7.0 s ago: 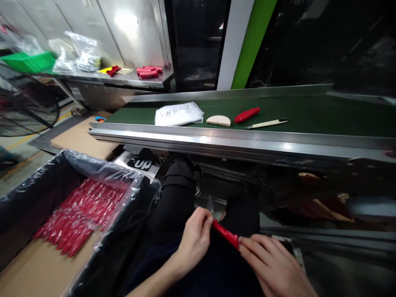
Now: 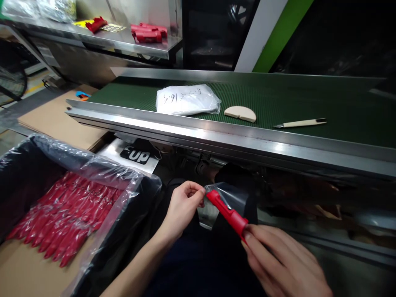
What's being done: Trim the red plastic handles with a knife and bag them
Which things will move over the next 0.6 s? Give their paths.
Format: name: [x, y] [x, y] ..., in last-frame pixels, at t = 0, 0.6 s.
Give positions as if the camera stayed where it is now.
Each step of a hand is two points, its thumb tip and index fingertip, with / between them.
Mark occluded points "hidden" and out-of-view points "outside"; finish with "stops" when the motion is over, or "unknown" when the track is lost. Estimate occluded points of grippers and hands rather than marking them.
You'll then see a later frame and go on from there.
red plastic handle: [228, 213] [219, 203]
small clear plastic bag: [228, 200] [208, 195]
left hand: [205, 190]/[204, 193] [205, 201]/[207, 204]
right hand: [255, 246]/[244, 240] [237, 229]/[230, 222]

